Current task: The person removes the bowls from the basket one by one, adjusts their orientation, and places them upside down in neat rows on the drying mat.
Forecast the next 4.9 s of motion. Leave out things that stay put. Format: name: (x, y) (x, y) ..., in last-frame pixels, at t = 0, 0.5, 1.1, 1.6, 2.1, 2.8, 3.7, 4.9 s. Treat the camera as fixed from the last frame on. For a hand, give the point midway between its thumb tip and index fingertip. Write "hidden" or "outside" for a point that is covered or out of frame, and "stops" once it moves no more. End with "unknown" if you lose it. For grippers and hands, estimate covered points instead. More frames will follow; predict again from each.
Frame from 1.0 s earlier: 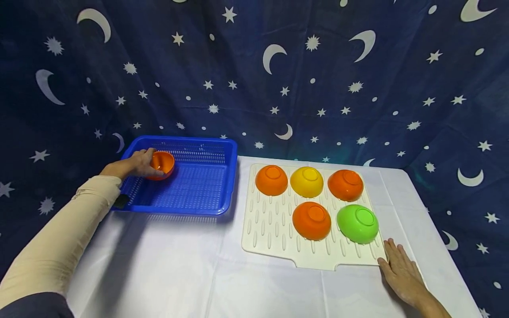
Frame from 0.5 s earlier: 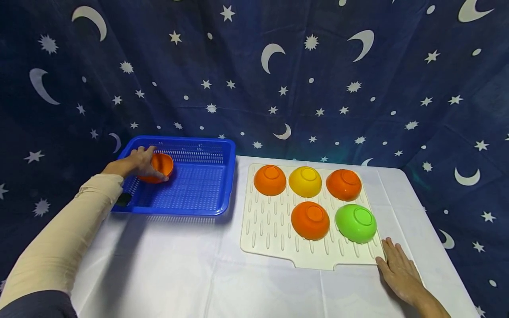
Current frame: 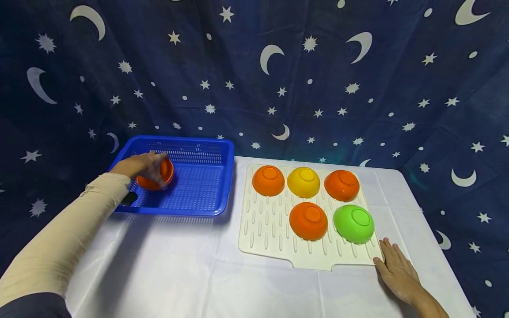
orange plastic bowl: (163, 168) (168, 170) (180, 180) (193, 184) (221, 206) (266, 231) (269, 216) (268, 216)
right hand: (383, 249) (383, 248) (388, 248) (379, 233) (311, 238) (278, 250) (278, 238) (275, 242)

